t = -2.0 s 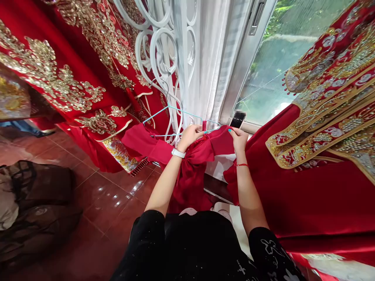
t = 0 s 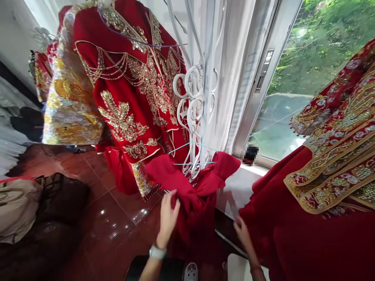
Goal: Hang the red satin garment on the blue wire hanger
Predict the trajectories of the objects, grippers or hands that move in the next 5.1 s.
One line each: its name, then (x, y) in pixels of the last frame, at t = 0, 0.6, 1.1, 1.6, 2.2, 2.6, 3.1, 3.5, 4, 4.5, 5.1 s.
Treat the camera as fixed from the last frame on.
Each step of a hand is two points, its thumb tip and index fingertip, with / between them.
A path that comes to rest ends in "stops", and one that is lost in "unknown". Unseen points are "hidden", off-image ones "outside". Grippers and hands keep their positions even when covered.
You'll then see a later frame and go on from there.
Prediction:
red satin dress: (195, 197) (193, 195) (195, 198) (194, 210) (195, 214) (197, 217) (198, 218) (199, 218) (193, 199) (192, 196) (192, 201)
left hand: (178, 200)/(178, 191) (166, 159)/(165, 152) (160, 159)/(161, 156) (157, 180)/(159, 174) (156, 189)/(158, 185) (162, 190)/(165, 188) (166, 194)/(166, 199) (164, 192)/(163, 190) (152, 157)/(152, 156) (154, 150)/(153, 150) (169, 157)/(168, 154)
right hand: (235, 216)/(234, 216) (221, 158)/(219, 152) (228, 154)/(222, 149) (229, 172)/(225, 170) (226, 178)/(221, 177) (230, 183)/(227, 185) (234, 182)/(232, 184) (240, 180)/(237, 185) (238, 164)/(240, 161) (224, 157)/(239, 142) (218, 160)/(220, 144)

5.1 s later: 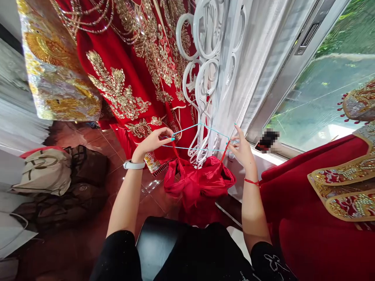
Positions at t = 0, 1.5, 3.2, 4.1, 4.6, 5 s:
right hand: (229, 146)/(234, 127) (248, 146)/(245, 146) (247, 141)/(244, 146) (241, 136)/(244, 140) (231, 137)/(227, 139) (227, 142)/(222, 136)

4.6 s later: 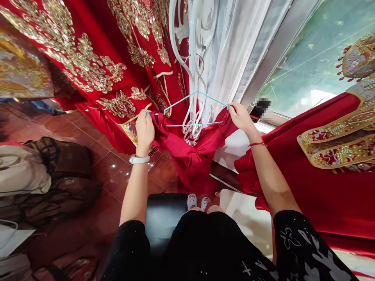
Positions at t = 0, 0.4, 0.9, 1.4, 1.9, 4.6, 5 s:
left hand: (148, 114)/(152, 116) (155, 117)/(153, 116) (155, 117)/(155, 114) (157, 122)/(151, 120) (158, 117)/(158, 123) unknown
right hand: (227, 108)/(222, 111) (224, 114)/(217, 107) (221, 113)/(215, 111) (212, 122)/(203, 111) (172, 125)/(160, 112) (227, 166)/(227, 161) (224, 113)/(225, 108)

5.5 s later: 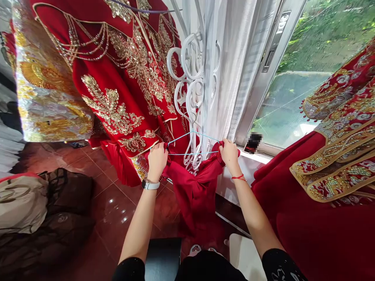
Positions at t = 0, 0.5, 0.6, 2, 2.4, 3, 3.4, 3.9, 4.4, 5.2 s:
red satin dress: (196, 187) (197, 188) (197, 188) (195, 197) (193, 202) (205, 199) (198, 200) (196, 201) (195, 203) (193, 197)
blue wire hanger: (195, 144) (195, 144) (195, 144) (195, 144) (195, 144) (195, 144) (195, 144) (195, 144) (186, 146) (193, 150)
left hand: (165, 149)/(164, 144) (163, 149)/(161, 141) (164, 150)/(161, 141) (161, 168)/(163, 163) (160, 174)/(161, 173) (166, 183)/(167, 182) (158, 181)/(159, 177) (156, 185)/(158, 184) (155, 181)/(155, 182) (162, 153)/(162, 156)
right hand: (221, 146)/(220, 144) (227, 148)/(221, 146) (225, 148)/(221, 145) (229, 164)/(226, 164) (231, 169)/(231, 174) (239, 161)/(238, 159) (222, 153)/(222, 148) (212, 149)/(213, 149) (212, 153)/(213, 150) (221, 147)/(223, 152)

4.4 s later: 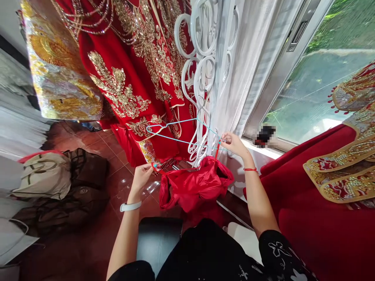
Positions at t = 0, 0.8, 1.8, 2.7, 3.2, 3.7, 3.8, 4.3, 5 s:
red satin dress: (196, 190) (195, 185) (201, 186) (197, 184) (200, 181) (203, 180) (204, 179) (205, 177) (201, 177)
blue wire hanger: (191, 133) (199, 138) (200, 133) (204, 132) (203, 134) (204, 134) (204, 134) (203, 136) (203, 132)
left hand: (159, 165)/(159, 167) (167, 139)/(167, 142) (178, 188)/(179, 188) (169, 140)/(163, 128) (177, 149)/(176, 141) (177, 144)/(176, 143) (177, 143)/(176, 143) (176, 142)/(175, 141) (176, 145)/(172, 136)
right hand: (218, 143)/(219, 140) (228, 138)/(229, 142) (178, 148)/(175, 147) (180, 150)/(177, 150) (207, 149)/(202, 145) (243, 167)/(243, 171) (250, 159)/(248, 162) (247, 134)/(246, 133) (206, 141)/(202, 136)

